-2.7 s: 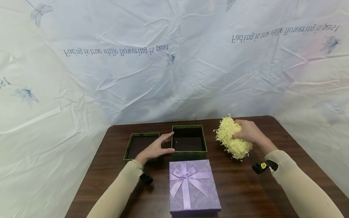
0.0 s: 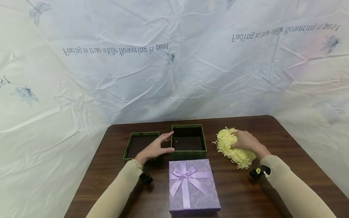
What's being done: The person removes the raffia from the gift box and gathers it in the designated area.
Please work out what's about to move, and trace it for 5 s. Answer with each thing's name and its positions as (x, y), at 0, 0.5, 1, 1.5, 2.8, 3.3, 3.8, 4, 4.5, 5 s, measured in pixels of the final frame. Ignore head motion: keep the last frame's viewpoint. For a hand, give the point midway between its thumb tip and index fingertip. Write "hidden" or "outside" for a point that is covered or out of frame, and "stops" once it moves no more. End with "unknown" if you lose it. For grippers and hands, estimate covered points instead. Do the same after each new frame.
left hand: (174, 141) (174, 141) (173, 142) (170, 147) (171, 177) (171, 180) stops
right hand: (233, 142) (231, 139) (232, 134) (231, 132) (217, 166) (214, 172) stops

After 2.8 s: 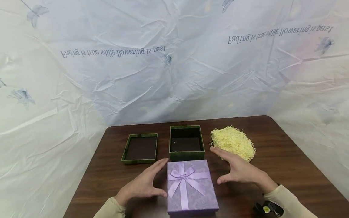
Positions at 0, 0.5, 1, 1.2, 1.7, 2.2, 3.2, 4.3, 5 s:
purple gift box lid with bow: (191, 185) (191, 185) (192, 186) (192, 186) (191, 186) (192, 184) (191, 177) (188, 163) (187, 157)
left hand: (169, 178) (169, 181) (169, 182) (169, 182) (169, 182) (168, 181) (167, 174) (163, 164) (163, 159)
right hand: (215, 167) (212, 173) (211, 176) (211, 176) (212, 176) (212, 175) (213, 167) (214, 156) (213, 153)

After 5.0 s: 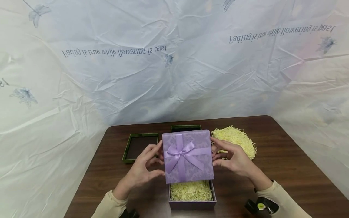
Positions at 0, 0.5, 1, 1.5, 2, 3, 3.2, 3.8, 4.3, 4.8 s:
purple gift box lid with bow: (188, 157) (187, 149) (190, 144) (190, 143) (187, 142) (184, 139) (183, 139) (178, 141) (171, 143) (164, 145)
left hand: (164, 159) (164, 154) (165, 154) (164, 153) (163, 150) (161, 155) (161, 154) (156, 155) (148, 156) (141, 158)
right hand: (214, 153) (215, 146) (217, 144) (217, 141) (214, 145) (210, 149) (209, 149) (204, 151) (196, 153) (187, 155)

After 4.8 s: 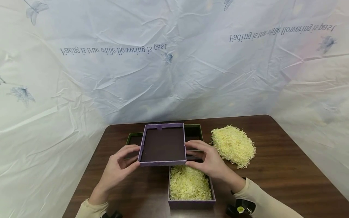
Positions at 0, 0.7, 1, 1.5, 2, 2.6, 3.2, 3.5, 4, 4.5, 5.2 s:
purple gift box lid with bow: (163, 144) (154, 149) (150, 151) (148, 154) (144, 159) (143, 166) (140, 171) (138, 174) (139, 176) (141, 183) (141, 183)
left hand: (140, 157) (132, 161) (128, 164) (123, 169) (119, 175) (115, 180) (112, 185) (111, 188) (111, 189) (108, 188) (111, 183)
right hand: (187, 155) (176, 160) (174, 163) (169, 168) (163, 170) (159, 175) (156, 180) (155, 182) (154, 185) (151, 190) (152, 188)

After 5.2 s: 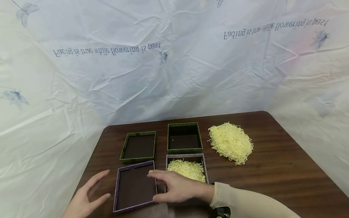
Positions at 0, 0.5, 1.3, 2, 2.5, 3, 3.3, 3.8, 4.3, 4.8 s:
left hand: (109, 184) (119, 181) (135, 176) (147, 174) (156, 176) (161, 176) (163, 176) (165, 176) stops
right hand: (150, 187) (156, 178) (166, 171) (175, 170) (178, 173) (180, 177) (180, 178) (180, 182) (179, 184) (178, 185)

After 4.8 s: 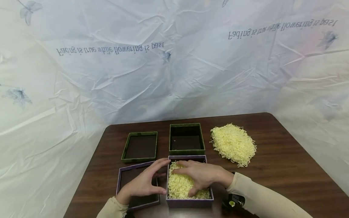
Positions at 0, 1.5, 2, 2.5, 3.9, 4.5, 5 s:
right hand: (180, 187) (183, 190) (183, 187) (183, 185) (184, 180) (186, 177) (187, 174)

